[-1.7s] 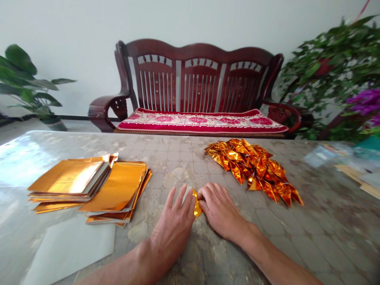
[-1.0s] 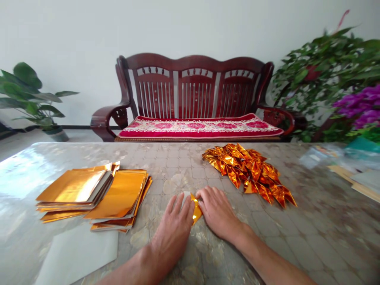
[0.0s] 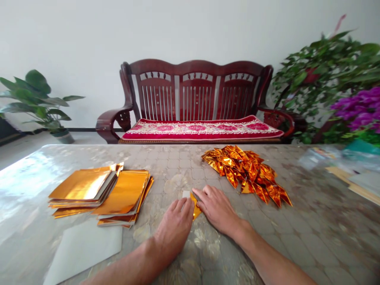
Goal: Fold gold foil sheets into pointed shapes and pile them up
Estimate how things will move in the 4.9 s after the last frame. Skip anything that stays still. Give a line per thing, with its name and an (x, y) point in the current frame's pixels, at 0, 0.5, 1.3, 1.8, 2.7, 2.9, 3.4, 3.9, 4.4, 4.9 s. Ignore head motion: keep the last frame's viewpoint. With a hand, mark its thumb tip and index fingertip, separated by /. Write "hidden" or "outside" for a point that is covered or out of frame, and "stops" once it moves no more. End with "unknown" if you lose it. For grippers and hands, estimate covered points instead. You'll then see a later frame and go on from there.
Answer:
small folded gold foil sheet: (195, 207) (197, 211) (193, 209) (194, 210) (194, 212) stops
left hand: (188, 217)/(196, 206) (190, 212)/(200, 204) (186, 210)/(188, 214) (185, 207)/(187, 199) (187, 205)/(187, 208) (188, 206)/(186, 211) (186, 215)/(186, 216) (182, 221)/(190, 215) (184, 228)/(192, 211) (182, 229)/(192, 212)
right hand: (198, 201)/(193, 190) (202, 199)/(196, 201) (200, 205)/(197, 195) (202, 207)/(202, 201) (199, 208)/(197, 208) (198, 208)/(196, 209) (197, 208)/(197, 211) (197, 209)/(201, 214) (206, 213)/(201, 217) (210, 220)/(199, 215)

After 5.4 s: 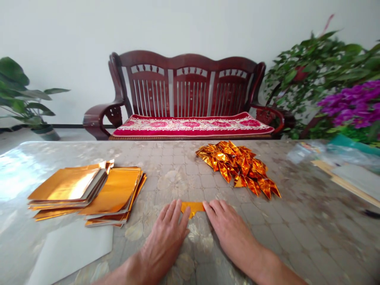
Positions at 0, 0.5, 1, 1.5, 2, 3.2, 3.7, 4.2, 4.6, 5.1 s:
small folded gold foil sheet: (193, 208) (189, 210) (188, 211) (188, 212) (186, 212) (189, 206) (189, 210) (192, 216) stops
left hand: (183, 226)/(189, 209) (182, 220)/(189, 212) (181, 212)/(182, 202) (183, 209)/(180, 206) (183, 204)/(183, 211) (186, 205)/(186, 209) (187, 209)/(186, 214) (190, 215)/(188, 221) (192, 220)/(191, 224) (192, 218)/(195, 217)
right hand: (219, 216)/(204, 204) (196, 206)/(199, 206) (198, 206)/(198, 207) (199, 209)/(198, 209) (196, 209)/(196, 209) (193, 207)/(191, 208) (194, 209)/(191, 214) (193, 217)/(195, 221) (193, 223)/(195, 216) (191, 222)/(198, 214)

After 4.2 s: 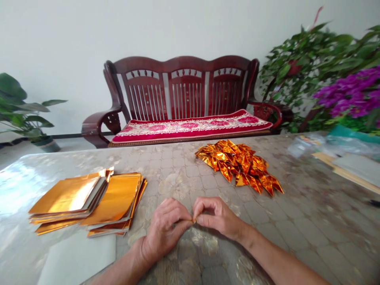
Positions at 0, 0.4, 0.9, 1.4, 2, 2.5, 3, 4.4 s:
small folded gold foil sheet: (194, 219) (195, 220) (194, 222) (191, 214) (191, 221) (185, 220) (191, 232) (186, 201)
left hand: (192, 218)/(191, 224) (194, 223)/(193, 228) (194, 222)/(198, 220) (190, 213)/(191, 217) (189, 212)/(188, 223) (190, 204)/(185, 211) (190, 209)/(188, 204) (184, 197)/(186, 204)
right hand: (195, 220)/(197, 224) (195, 227)/(198, 219) (193, 225)/(200, 217) (193, 212)/(199, 209) (194, 208)/(196, 216) (190, 207)/(192, 214) (188, 214)/(193, 220) (192, 196)/(192, 200)

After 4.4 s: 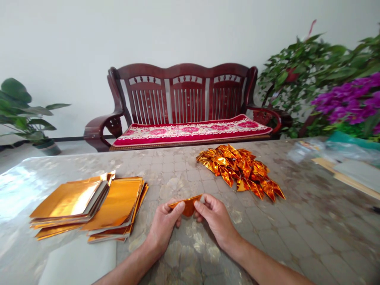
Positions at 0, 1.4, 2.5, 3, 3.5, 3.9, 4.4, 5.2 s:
right hand: (194, 201)/(194, 205) (198, 195)/(200, 200) (198, 197)/(202, 202) (201, 192)/(198, 200) (197, 197)/(197, 198) (198, 201)/(202, 207) (197, 197)/(200, 204) (201, 202)/(199, 203)

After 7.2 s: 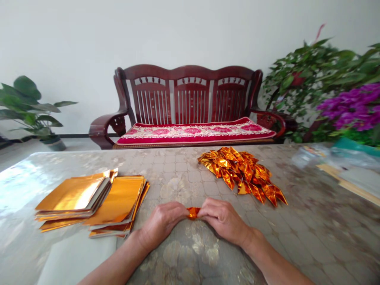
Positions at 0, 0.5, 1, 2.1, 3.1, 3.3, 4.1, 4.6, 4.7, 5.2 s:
right hand: (200, 215)/(193, 218) (195, 220)/(190, 219) (195, 219)/(192, 221) (193, 219)/(191, 222) (194, 214)/(195, 221) stops

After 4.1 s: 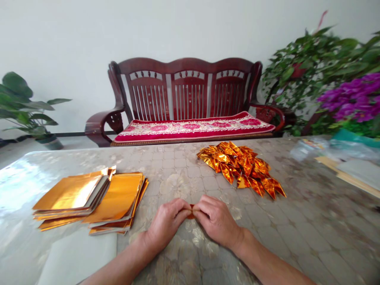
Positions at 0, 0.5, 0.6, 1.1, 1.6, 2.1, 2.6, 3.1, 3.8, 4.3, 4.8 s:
small folded gold foil sheet: (191, 211) (190, 209) (190, 209) (190, 213) (190, 216) (190, 214) (188, 204) (185, 197) (184, 195) (188, 201) (189, 204)
left hand: (188, 210)/(190, 215) (187, 207)/(190, 209) (186, 208)/(191, 209) (188, 210)/(191, 216) (189, 213)/(191, 219) (187, 210)/(190, 215) (182, 201)/(184, 203) (178, 196)/(179, 197) (177, 196)/(178, 195) (180, 199)/(182, 202) (183, 203)/(184, 206)
right hand: (195, 208)/(194, 216) (195, 209)/(189, 210) (194, 209)/(188, 210) (194, 210)/(188, 214) (194, 212)/(189, 218) (194, 210)/(188, 215) (201, 207)/(188, 199) (201, 205)/(196, 182) (198, 203)/(198, 205) (210, 204)/(202, 190) (203, 207)/(191, 202)

